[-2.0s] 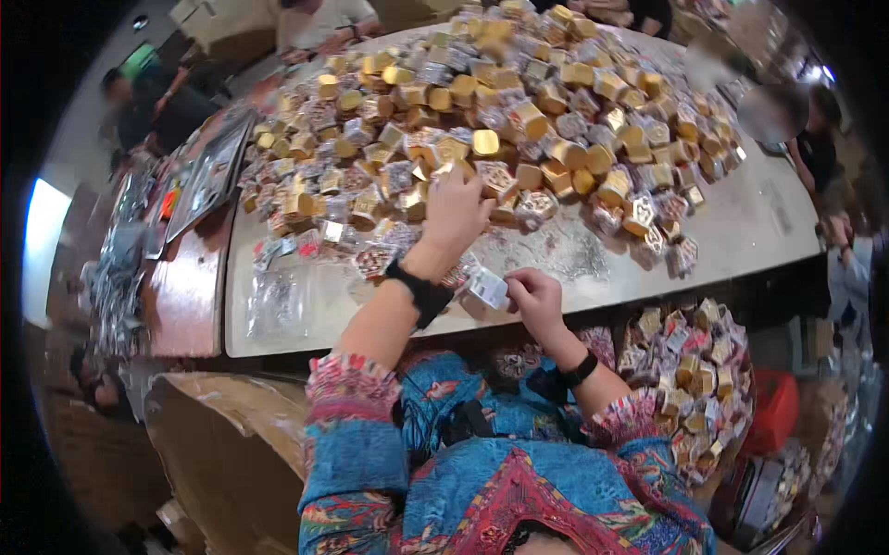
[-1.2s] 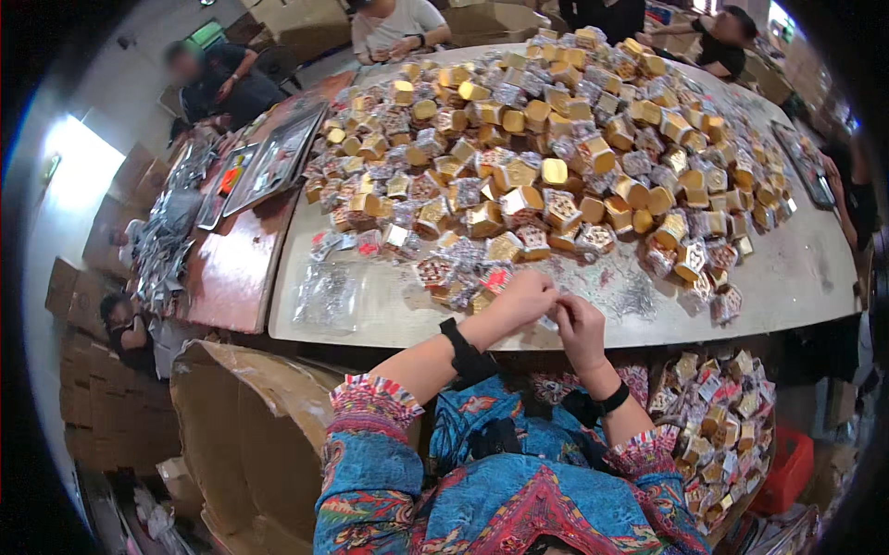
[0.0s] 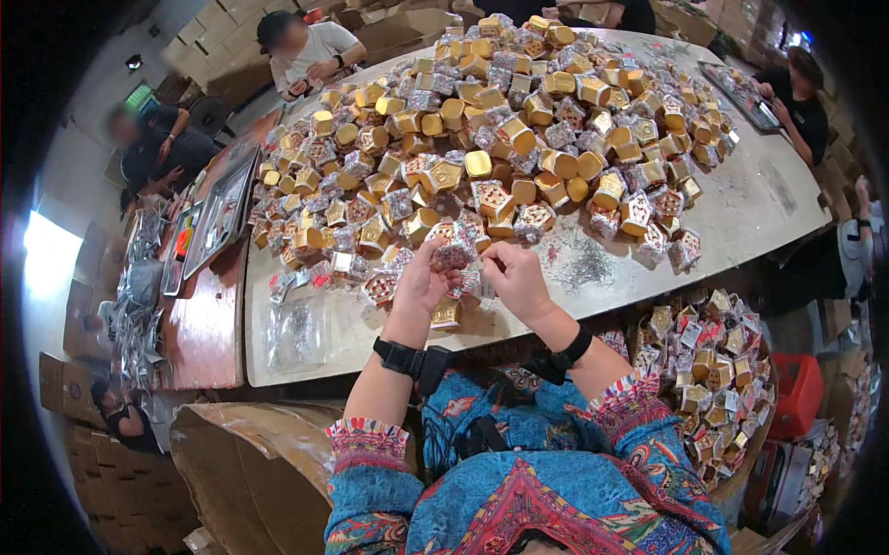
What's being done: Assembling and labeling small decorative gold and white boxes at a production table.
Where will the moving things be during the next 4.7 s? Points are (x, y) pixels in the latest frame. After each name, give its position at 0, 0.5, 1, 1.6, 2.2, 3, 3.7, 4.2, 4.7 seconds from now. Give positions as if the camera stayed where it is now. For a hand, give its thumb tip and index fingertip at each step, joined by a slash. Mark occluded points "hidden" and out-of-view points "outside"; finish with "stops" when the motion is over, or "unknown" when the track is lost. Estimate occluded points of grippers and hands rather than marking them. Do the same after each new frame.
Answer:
gold and white house ornament: (450, 258) (458, 258) (457, 259) (461, 256) (461, 260) (450, 267) (418, 247) (344, 276) (342, 299)
red and white barcode tag: (476, 279) (479, 281) (477, 283) (478, 283) (475, 285) (469, 286) (452, 284) (432, 298) (404, 292)
left hand: (436, 237)/(450, 244) (440, 240)/(453, 247) (443, 241)/(451, 246) (447, 239)/(445, 246) (448, 239)/(438, 251) (433, 246)/(446, 251) (390, 236)/(410, 232) (320, 275)/(339, 274) (360, 302)/(333, 297)
right hand: (488, 259)/(490, 259) (488, 262)/(488, 259) (488, 263)/(489, 260) (489, 264)/(491, 264) (485, 265)/(493, 267) (481, 273)/(483, 276) (488, 274)/(484, 258) (465, 305)/(465, 290) (578, 300)/(579, 298)

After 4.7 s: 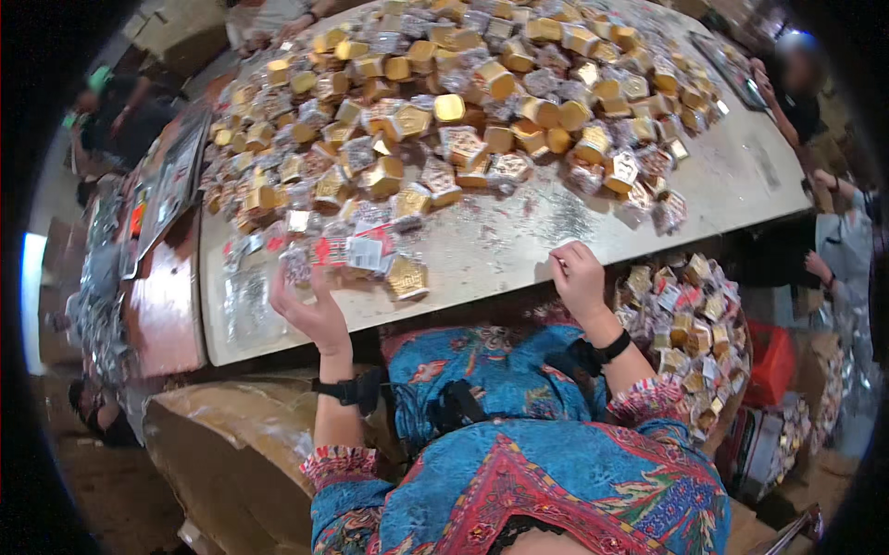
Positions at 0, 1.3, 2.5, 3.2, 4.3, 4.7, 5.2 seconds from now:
red and white barcode tag: hidden hidden (393, 306) hidden (437, 302) (434, 306) (442, 295)
left hand: (317, 267)/(288, 264) (398, 276)/(401, 262) (447, 321)/(457, 284) (451, 312)/(459, 273) (433, 293)/(432, 296) (435, 293)/(437, 300) (440, 264)/(435, 262)
right hand: (556, 258)/(557, 257) (553, 289)/(551, 282) (453, 300)/(449, 293) (457, 284)/(455, 284) (449, 294)/(444, 288) (446, 297)/(446, 290) (457, 281)/(458, 277)

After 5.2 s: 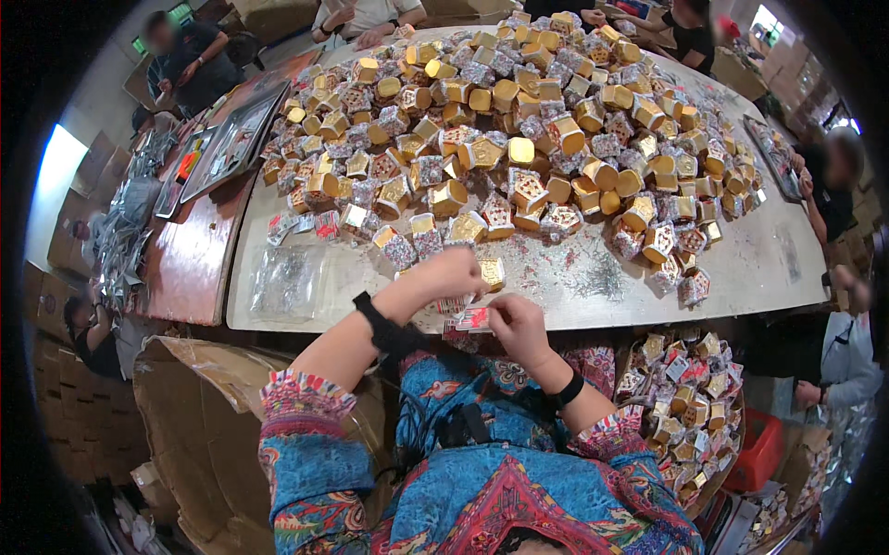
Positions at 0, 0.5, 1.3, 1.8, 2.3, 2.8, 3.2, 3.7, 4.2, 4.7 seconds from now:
gold and white house ornament: (467, 229) (466, 208) (465, 233) (464, 235) (464, 235) (464, 235) (461, 235) (460, 238) (456, 240) (390, 351)
bunch of tagged house ornaments: (428, 253) (428, 253) (428, 253) (428, 253) (428, 253) (428, 253) (428, 253) (428, 253) (428, 253) (425, 290)
red and white barcode tag: (475, 319) (476, 312) (467, 287) (466, 287) (466, 285) (467, 285) (466, 282) (470, 284) (454, 259) (382, 244)
left hand: (479, 290)/(474, 288) (466, 228)/(464, 189) (449, 221)/(456, 229) (453, 224)/(451, 233) (457, 225)/(444, 228) (460, 227)/(440, 226) (460, 230)/(440, 225) (455, 231)/(446, 230) (463, 267)/(469, 272) (387, 227)/(402, 230)
right hand: (492, 310)/(493, 306) (500, 288)/(498, 289) (487, 258)/(493, 254) (488, 260)/(494, 257) (489, 259)/(497, 260) (489, 260)/(497, 260) (486, 258)/(493, 255) (476, 253)/(481, 260) (486, 222)/(479, 223) (511, 283)/(506, 283)

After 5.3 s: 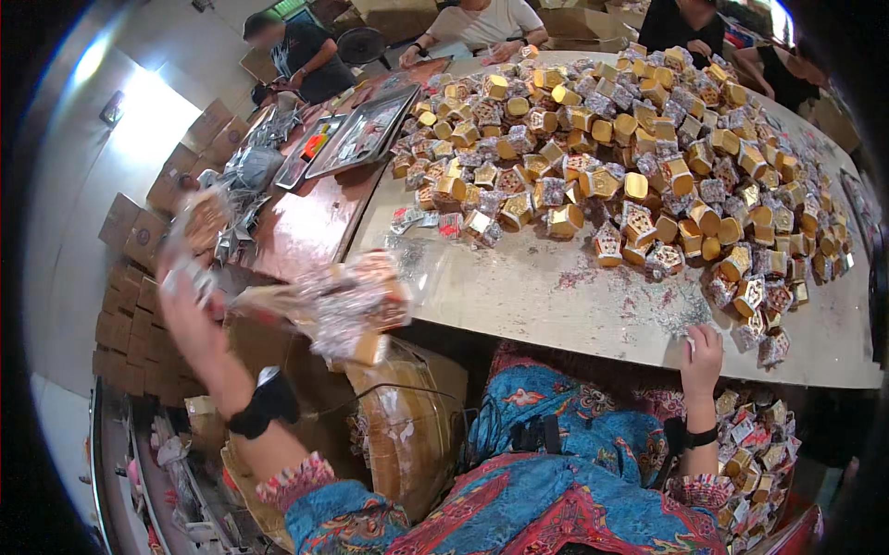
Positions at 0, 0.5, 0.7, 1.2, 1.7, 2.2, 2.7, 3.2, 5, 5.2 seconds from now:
bunch of tagged house ornaments: (338, 305) (301, 429) (345, 421) (345, 421) (345, 421) (345, 421) (345, 421) hidden hidden hidden
red and white barcode tag: (450, 225) (450, 225) (450, 225) (450, 225) (450, 225) (450, 225) (450, 230) (463, 226) (630, 308) (630, 305)
clear plastic bag of strings: (410, 264) (410, 264) (410, 264) (410, 264) (385, 271) (368, 261) (376, 259) stops
left hand: (184, 270)/(179, 248) (268, 362)/(255, 378) (290, 285)/(274, 290) (453, 226)/(447, 224) (433, 264)/(429, 259) (388, 269)/(388, 268) (467, 246)/(455, 225) (475, 228)/(446, 206) (631, 289)/(628, 278) (633, 287)/(631, 282)
right hand: (690, 343)/(694, 331) (688, 351)/(691, 338) (686, 344)/(687, 330) (686, 338)/(687, 327) (692, 342)/(693, 331) (690, 341)/(691, 331) (686, 337)/(687, 333) (685, 321)/(687, 320) (649, 314)/(651, 312) (644, 309)/(645, 309)

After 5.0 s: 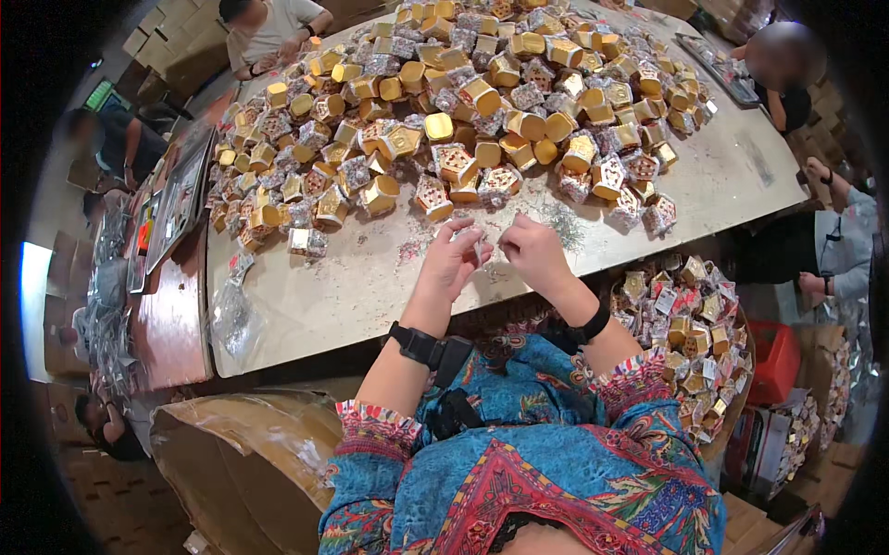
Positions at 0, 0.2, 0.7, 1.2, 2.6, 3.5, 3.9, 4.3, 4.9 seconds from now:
red and white barcode tag: (481, 250) (477, 247) (474, 233) (465, 239) (464, 240) (472, 228) (471, 237) (474, 239) (469, 246)
left hand: (475, 230)/(469, 220) (476, 226)/(473, 222) (476, 229)/(473, 238) (465, 226)/(468, 236) (461, 220)/(467, 233) (469, 210)/(475, 218) (465, 205)/(470, 218) (470, 210)/(474, 224) (463, 213)/(468, 229)
right hand: (505, 245)/(506, 242) (497, 243)/(497, 243) (499, 235)/(501, 234) (484, 237)/(486, 233) (483, 229)/(479, 222) (492, 218)/(490, 219) (498, 219)/(500, 220) (497, 219)/(499, 219) (523, 208)/(525, 202)

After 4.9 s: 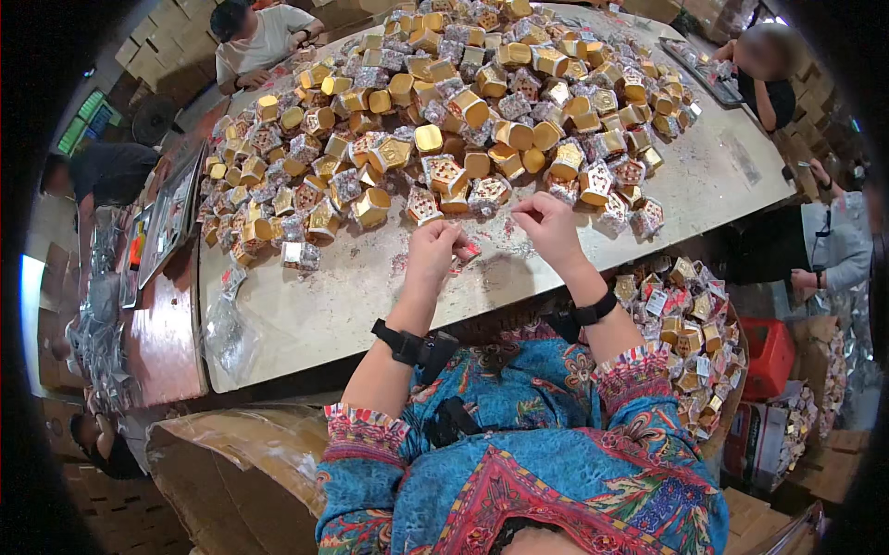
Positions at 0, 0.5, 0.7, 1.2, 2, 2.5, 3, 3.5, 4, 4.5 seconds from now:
gold and white house ornament: (444, 173) (444, 173) (444, 173) (444, 173) (444, 173) (444, 173) (445, 165) (405, 236) (411, 243) (413, 243)
red and white barcode tag: (464, 255) (457, 259) (461, 259) (467, 273) (464, 255) (459, 258) (458, 261) (459, 269) hidden hidden
left hand: (458, 223)/(462, 239) (452, 204)/(457, 219) (440, 201)/(444, 217) (454, 263)/(443, 256) (428, 268)/(428, 273) (447, 236)/(440, 237) (440, 186)/(453, 170) (383, 221)/(408, 222) (386, 226)/(414, 226) (387, 227)/(412, 227)
right hand: (516, 216)/(518, 211) (473, 225)/(469, 211) (459, 216)/(457, 209) (465, 239)/(465, 239) (447, 273)/(446, 267) (463, 257)/(465, 255) (465, 259)/(464, 263) (453, 243)/(457, 241) (440, 256)/(447, 254) (440, 257)/(446, 254)

